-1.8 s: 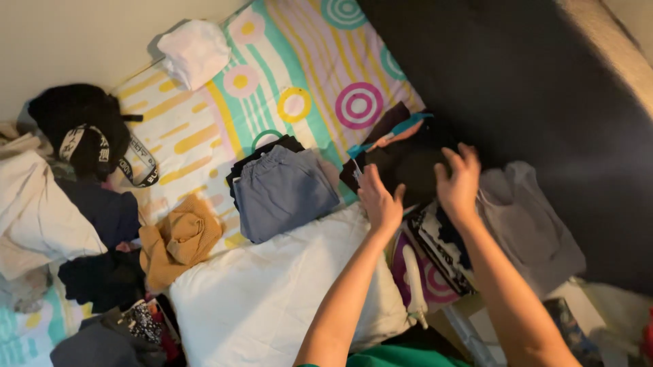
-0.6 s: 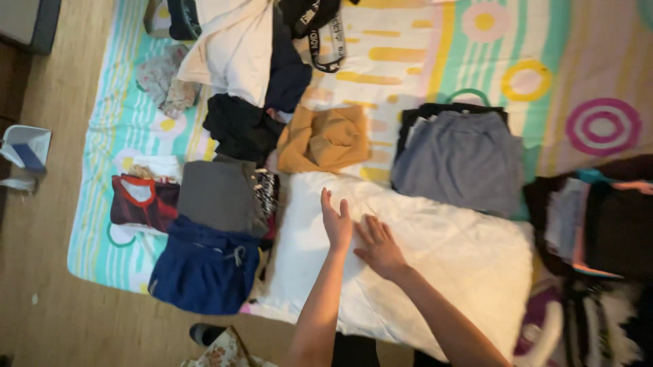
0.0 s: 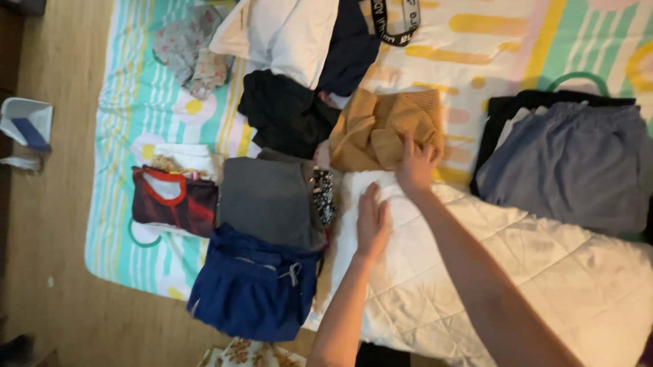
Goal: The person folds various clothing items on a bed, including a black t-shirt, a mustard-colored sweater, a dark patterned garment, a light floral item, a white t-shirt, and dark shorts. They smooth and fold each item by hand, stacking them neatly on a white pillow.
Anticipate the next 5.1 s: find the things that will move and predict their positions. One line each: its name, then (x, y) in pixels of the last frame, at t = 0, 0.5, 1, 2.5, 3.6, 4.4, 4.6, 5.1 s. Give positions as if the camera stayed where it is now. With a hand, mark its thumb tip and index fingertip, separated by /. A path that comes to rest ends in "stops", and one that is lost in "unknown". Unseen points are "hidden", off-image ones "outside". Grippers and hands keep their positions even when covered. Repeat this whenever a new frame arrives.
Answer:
mustard knit sweater: (388, 131) (417, 196) (522, 281) (560, 260) (487, 257) (483, 243) (484, 248) (484, 257)
left hand: (386, 203)/(373, 185) (436, 265)/(415, 221) (459, 300)/(484, 297) (357, 302)/(371, 315) (355, 312)/(357, 300) (388, 232)/(371, 221) (375, 231)/(364, 229) (353, 252)/(343, 249)
right hand: (391, 164)/(413, 128) (515, 310)/(515, 298) outside outside outside (568, 357)/(580, 350) (591, 356)/(593, 356) outside

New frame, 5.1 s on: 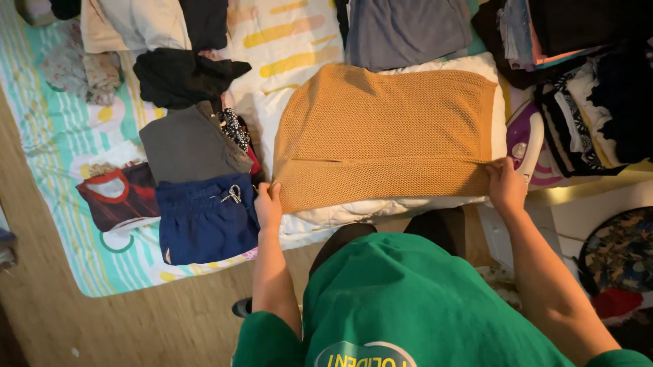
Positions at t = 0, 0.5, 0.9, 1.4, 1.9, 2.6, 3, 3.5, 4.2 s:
mustard knit sweater: (384, 138) (381, 138) (381, 138) (384, 132) (388, 137) (384, 151) (379, 153) (389, 158) (426, 150)
left hand: (278, 184)/(272, 187) (355, 164)/(347, 145) (364, 118)/(345, 96) (373, 76)/(381, 63) (344, 83)/(346, 75) (296, 162)/(297, 148) (327, 154)/(318, 134) (471, 201)/(480, 166) (530, 179)/(526, 159)
right hand: (487, 166)/(496, 166) (367, 179)/(363, 154) (405, 114)/(408, 91) (434, 66)/(442, 41) (478, 79)/(471, 67) (464, 161)/(447, 137) (378, 173)/(374, 147) (477, 132)/(485, 112) (553, 104)/(571, 120)

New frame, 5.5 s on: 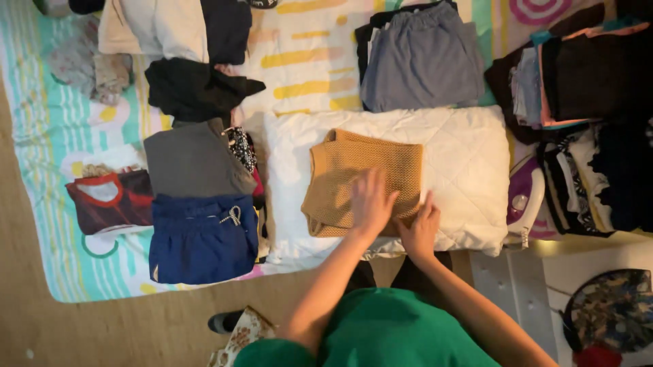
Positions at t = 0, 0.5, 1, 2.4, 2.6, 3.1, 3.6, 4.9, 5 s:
mustard knit sweater: (362, 183) (355, 181) (369, 117) (377, 182) (378, 182) (377, 182) (376, 172) (534, 126) (587, 98)
left hand: (398, 193)/(381, 169) (395, 144)/(386, 121) (328, 164)/(304, 141) (338, 153)/(337, 148) (335, 160)/(315, 155) (338, 167)/(330, 167) (345, 166)/(345, 168) (490, 141)/(455, 107) (534, 120)/(528, 81)
right hand: (396, 218)/(427, 191) (411, 207)/(412, 197) (411, 186)/(398, 176) (420, 152)/(419, 149) (426, 157)/(436, 155) (418, 155)/(420, 144) (405, 165)/(407, 166) (616, 123)/(646, 98) outside

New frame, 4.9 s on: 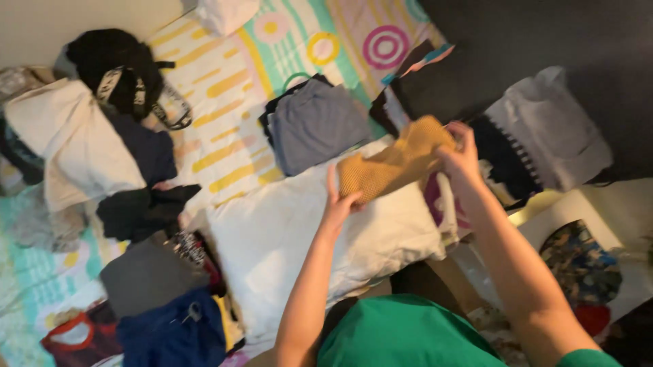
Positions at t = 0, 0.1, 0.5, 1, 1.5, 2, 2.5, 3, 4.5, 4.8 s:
mustard knit sweater: (398, 163) (428, 129) (440, 96) (449, 80) (455, 82) (423, 88) stops
left hand: (356, 193)/(326, 172) (383, 165)/(369, 138) (410, 127)/(379, 126) (404, 110)/(394, 119) (441, 94)/(403, 84) (433, 104)/(418, 83) (327, 186)/(298, 185) (287, 259)/(261, 253) (96, 265)/(98, 260) (118, 255)/(113, 256)
right hand: (438, 150)/(448, 127) (468, 121)/(473, 94) (486, 81)/(483, 60) (499, 58)/(492, 37) (471, 79)/(477, 67) (435, 91)/(436, 72) (380, 149)/(371, 134) (318, 262)/(307, 236) (127, 252)/(122, 247) (117, 250)/(105, 237)

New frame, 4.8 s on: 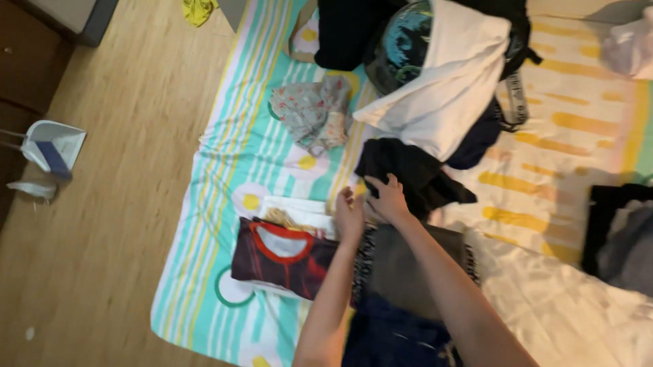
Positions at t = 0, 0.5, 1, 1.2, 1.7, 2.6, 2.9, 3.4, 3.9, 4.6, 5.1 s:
black shorts: (410, 175) (397, 180) (472, 244) (555, 297) outside outside outside outside outside outside outside
left hand: (359, 195)/(346, 188) (362, 200)/(352, 173) (416, 267)/(433, 240) (461, 328)/(487, 309) outside outside outside outside outside outside outside
right hand: (370, 194)/(370, 173) (385, 187)/(381, 179) (592, 319)/(581, 327) outside outside outside outside outside outside outside outside

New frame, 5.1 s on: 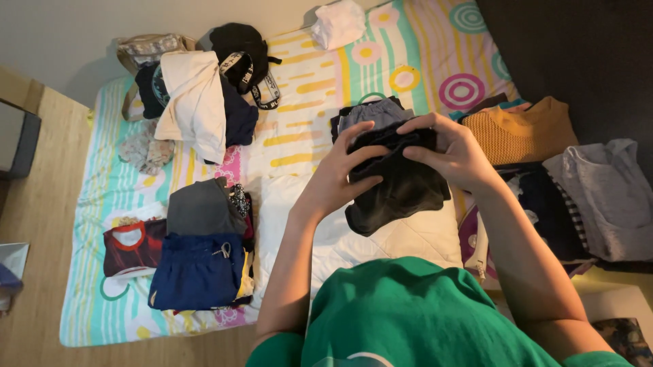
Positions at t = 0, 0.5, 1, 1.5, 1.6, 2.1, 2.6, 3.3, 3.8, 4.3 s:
black shorts: (398, 181) (388, 174) (391, 167) (377, 160) (375, 147) (372, 227) (375, 242) (384, 193) (381, 140) (375, 145)
left hand: (380, 183)/(385, 151) (373, 174)/(385, 150) (377, 171)/(361, 137) (357, 141)/(357, 121) (348, 135)/(350, 112) (361, 274)/(365, 253) (355, 237)/(347, 230) (360, 191)/(355, 184) (357, 152)/(332, 147) (376, 142)/(366, 125)
right hand: (408, 153)/(404, 128) (405, 166)/(401, 150) (409, 160)/(417, 140) (399, 152)/(395, 131) (400, 140)/(402, 125) (407, 276)/(399, 256) (398, 242)/(410, 229) (410, 182)/(407, 177) (413, 156)/(430, 149) (376, 142)/(381, 126)

